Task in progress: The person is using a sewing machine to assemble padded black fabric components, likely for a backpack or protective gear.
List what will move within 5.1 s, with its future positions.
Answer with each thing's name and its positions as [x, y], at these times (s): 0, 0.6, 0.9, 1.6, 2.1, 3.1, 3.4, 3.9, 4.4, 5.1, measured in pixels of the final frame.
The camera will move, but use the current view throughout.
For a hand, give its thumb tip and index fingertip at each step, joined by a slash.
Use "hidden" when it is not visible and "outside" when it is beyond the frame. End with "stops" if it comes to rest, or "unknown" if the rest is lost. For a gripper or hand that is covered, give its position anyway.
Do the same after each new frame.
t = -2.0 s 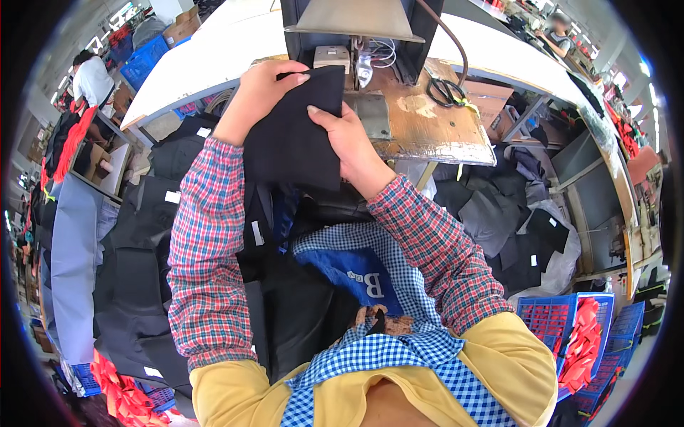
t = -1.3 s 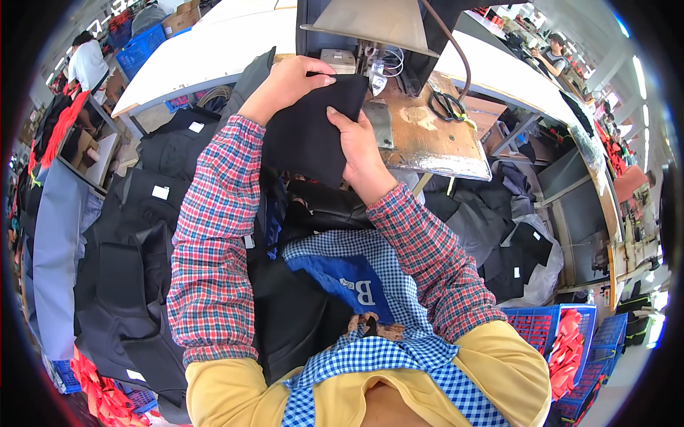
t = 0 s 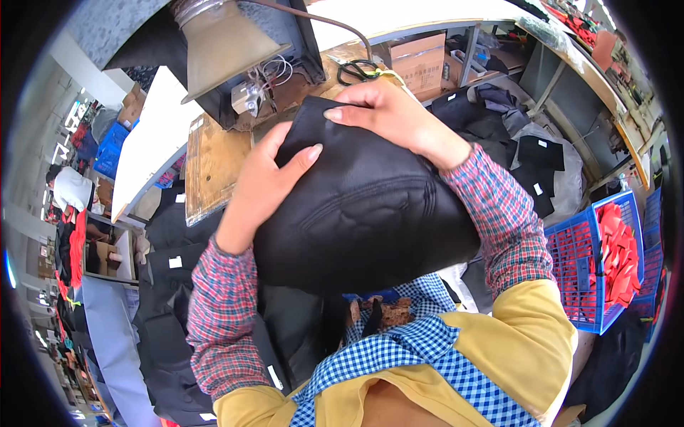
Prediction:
black padded fabric panel: [363, 208] [356, 153] [344, 150] [340, 155] [421, 168] [452, 181] stops
black padded fabric panel: [171, 254] [171, 254] [171, 254] [171, 254] [171, 254] [171, 254] [171, 254] [173, 276] [121, 293] [146, 328]
left hand: [316, 149]/[308, 133] [315, 126]/[284, 114] [303, 123]/[272, 113] [298, 131]/[266, 120] [433, 261]/[442, 243] [405, 261]/[408, 252] [223, 249]/[216, 243] [201, 268]/[194, 266] [116, 322]/[107, 318] [109, 360]/[108, 356]
right hand: [333, 120]/[332, 122] [285, 92]/[287, 91] [272, 94]/[274, 91] [270, 99]/[272, 93] [415, 99]/[414, 88] [473, 145]/[474, 141] [442, 153]/[439, 146] [436, 176]/[434, 168] [342, 215]/[335, 204] [291, 364]/[245, 317]

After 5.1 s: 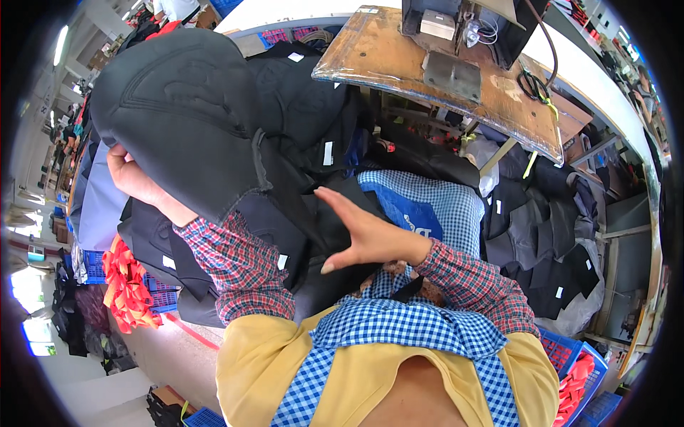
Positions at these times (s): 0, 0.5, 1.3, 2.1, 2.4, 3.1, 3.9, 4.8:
black padded fabric panel: [198, 133] [209, 119] [304, 155] [365, 124] [388, 79] [399, 70] [401, 84] [502, 180]
left hand: [125, 142]/[128, 135] [101, 162]/[106, 130] [191, 84]/[178, 64] [390, 99]/[388, 93] [412, 43]/[407, 40] [442, 41]/[443, 39] [438, 62]/[427, 56] [484, 153]/[483, 150]
right hand: [328, 268]/[320, 192] [350, 187]/[351, 162] [404, 124]/[400, 135] [401, 128]/[401, 114] [402, 71]/[399, 65] [438, 58]/[434, 52] [443, 82]/[440, 71] [518, 148]/[530, 125]

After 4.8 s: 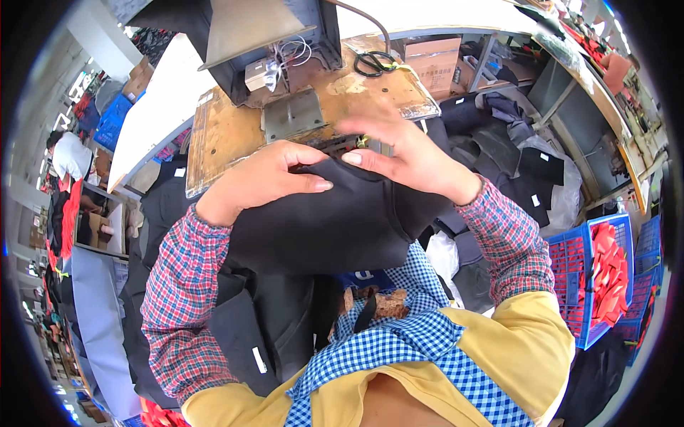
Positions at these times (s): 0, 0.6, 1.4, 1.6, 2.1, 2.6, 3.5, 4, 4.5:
black padded fabric panel: [331, 219] [370, 182] [356, 156] [357, 155] [405, 184] [541, 127] [471, 177] stops
left hand: [325, 187]/[328, 181] [327, 137]/[326, 123] [297, 105]/[304, 107] [298, 105]/[304, 109] [326, 219]/[323, 205] [352, 314]/[362, 304] [344, 294]/[356, 279] [226, 233]/[226, 236] [216, 219]/[215, 219]
right hand: [356, 154]/[356, 121] [322, 81]/[317, 83] [279, 74]/[278, 75] [278, 75]/[277, 76] [362, 103]/[360, 98] [596, 155]/[602, 135] [416, 169]/[412, 161] [418, 185]/[414, 179] [407, 187]/[401, 181]

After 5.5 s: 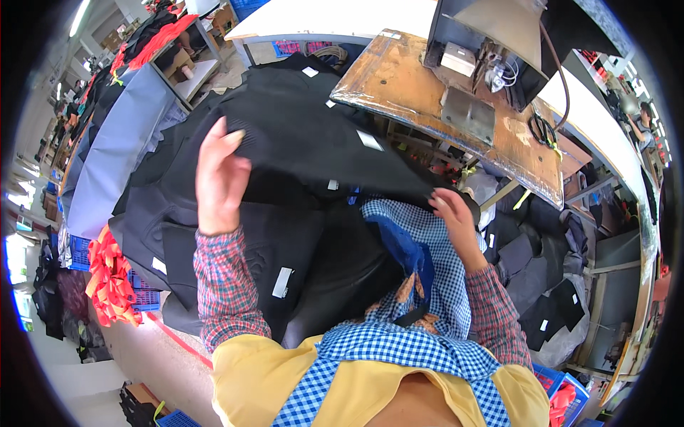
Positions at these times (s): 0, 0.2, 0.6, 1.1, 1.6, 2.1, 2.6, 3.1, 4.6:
black padded fabric panel: [310, 139] [332, 268] [377, 233] [437, 214] [449, 149] [441, 146] [432, 143] [438, 177] [479, 241]
left hand: [226, 137]/[232, 117] [188, 216]/[213, 157] [263, 207]/[254, 184] [408, 118]/[406, 111] [440, 76]/[438, 70] [450, 73]/[446, 69] [451, 73]/[447, 70] [447, 95]/[434, 91] [477, 190]/[479, 179]
right hand: [438, 202]/[433, 192] [403, 190]/[380, 199] [425, 199]/[419, 185] [446, 213]/[447, 199] [441, 175]/[450, 168] [447, 168]/[458, 161] [449, 168]/[459, 162] [478, 198]/[471, 183] [504, 200]/[505, 193]

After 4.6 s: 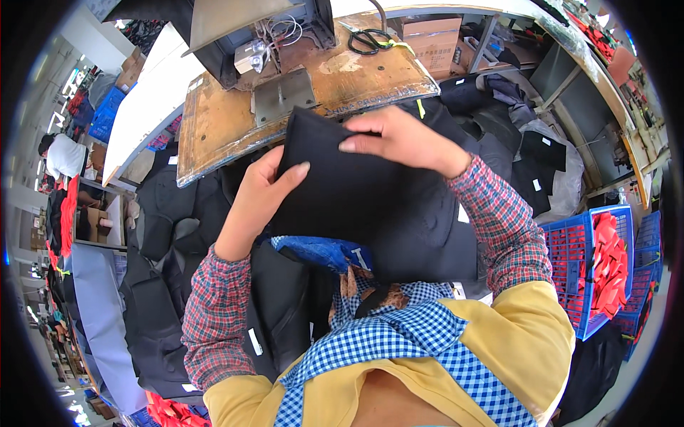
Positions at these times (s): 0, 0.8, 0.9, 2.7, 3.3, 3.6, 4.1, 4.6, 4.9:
black padded fabric panel: [369, 197] [373, 104] [373, 105] [466, 166] stops
black padded fabric panel: [166, 192] [166, 192] [166, 192] [166, 192] [161, 201] [151, 200] [191, 259] [305, 282] [388, 200]
left hand: [309, 169]/[313, 153] [297, 86]/[297, 79] [296, 86]/[296, 79] [208, 220]/[205, 216] [179, 209]/[183, 210] [133, 222]/[136, 223] [228, 340]/[212, 333] [369, 353]/[356, 341] [361, 264]/[367, 194]
right hand: [347, 151]/[349, 141] [310, 56]/[314, 51] [310, 57]/[314, 52] [559, 123]/[559, 125] [484, 167]/[485, 166] [435, 143]/[436, 142] [245, 159]/[249, 165] [335, 170]/[329, 162] [382, 93]/[383, 89]

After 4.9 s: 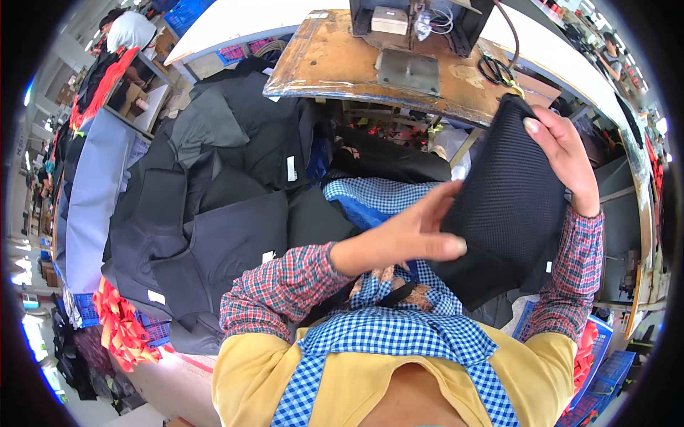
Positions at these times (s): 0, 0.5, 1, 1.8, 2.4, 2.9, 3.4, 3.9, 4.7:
black padded fabric panel: [502, 208] [496, 136] [484, 115] [484, 148] [615, 242] [616, 250] [507, 219] [501, 183] [475, 158]
left hand: [464, 249]/[473, 195] [458, 116]/[463, 111] [434, 86]/[432, 81] [403, 108]/[428, 116] [543, 157]/[545, 138] [550, 155]/[551, 142] [492, 155]/[497, 140] [464, 102]/[458, 90] [438, 66]/[435, 62]
right hand: [523, 126]/[519, 122] [472, 65]/[473, 66] [434, 36]/[439, 36] [441, 65]/[443, 64] unknown

